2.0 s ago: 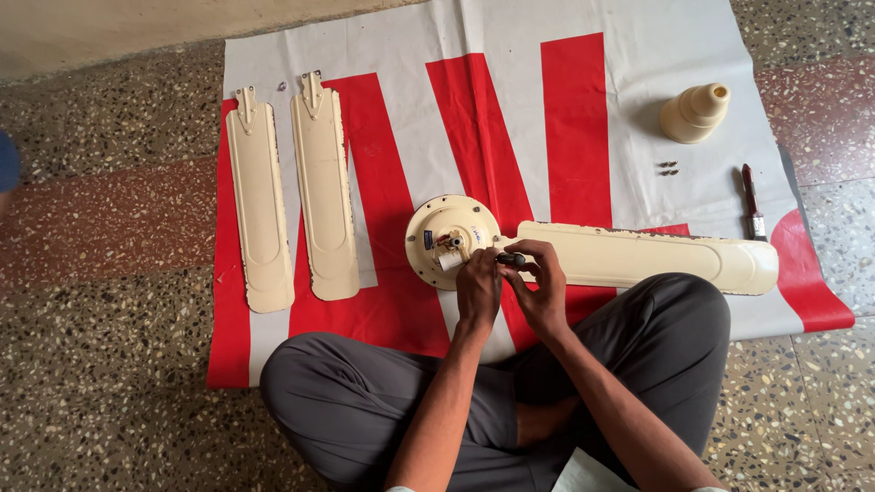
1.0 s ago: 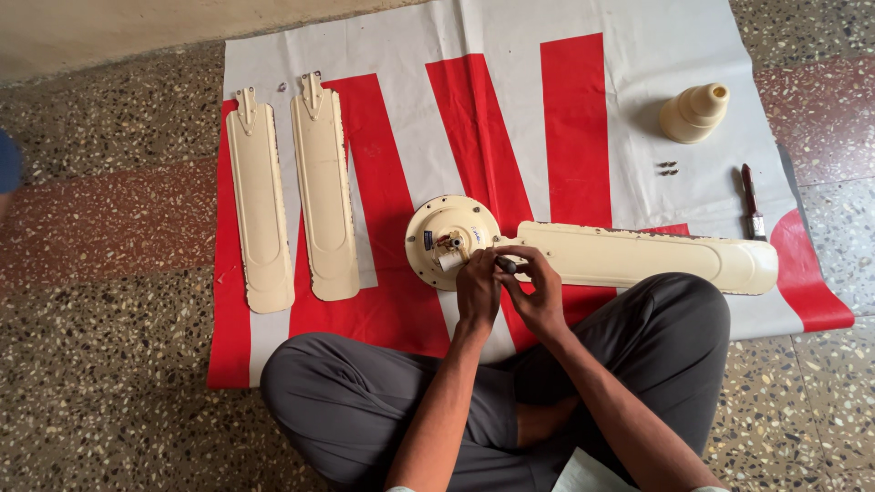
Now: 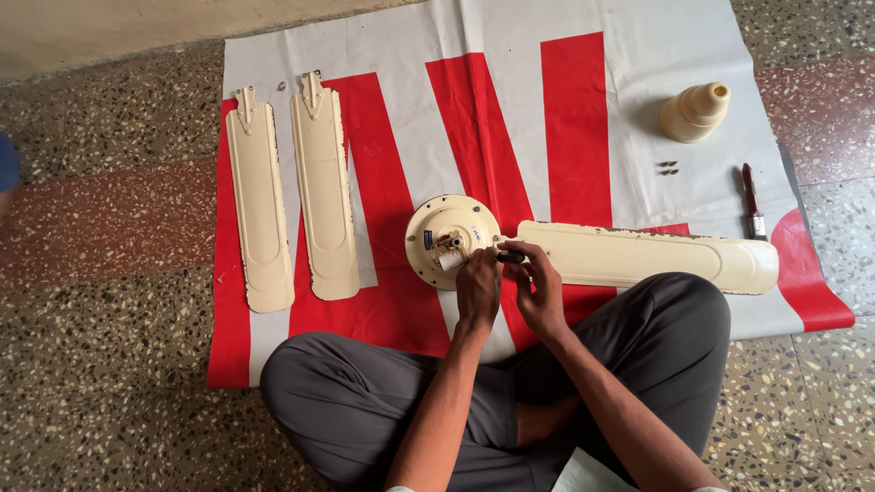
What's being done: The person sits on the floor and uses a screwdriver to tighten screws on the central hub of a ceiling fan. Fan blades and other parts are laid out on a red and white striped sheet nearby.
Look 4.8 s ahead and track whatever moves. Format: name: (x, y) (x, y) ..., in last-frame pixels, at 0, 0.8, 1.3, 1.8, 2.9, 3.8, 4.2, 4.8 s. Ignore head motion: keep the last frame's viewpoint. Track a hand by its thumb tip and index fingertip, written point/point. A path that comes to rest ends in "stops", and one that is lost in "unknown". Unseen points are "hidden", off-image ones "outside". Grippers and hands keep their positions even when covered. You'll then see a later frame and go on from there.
right hand: (516, 272)/(508, 246) (504, 272)/(507, 250) (498, 277)/(504, 254) (505, 273)/(507, 248) (502, 272)/(508, 250) (504, 272)/(507, 249) stops

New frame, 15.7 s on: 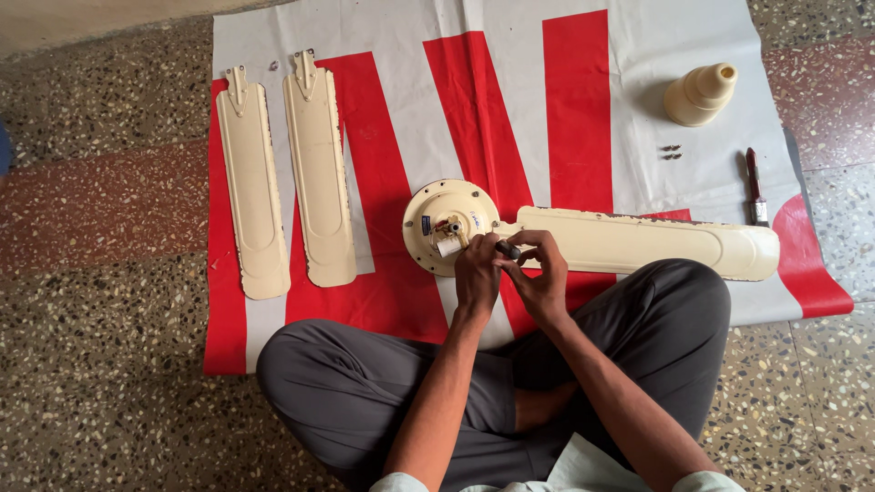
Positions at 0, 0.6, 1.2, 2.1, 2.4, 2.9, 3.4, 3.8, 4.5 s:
right hand: (498, 260)/(514, 240) (510, 253)/(513, 236) (510, 252)/(512, 234) (504, 255)/(514, 235) (518, 256)/(511, 236) stops

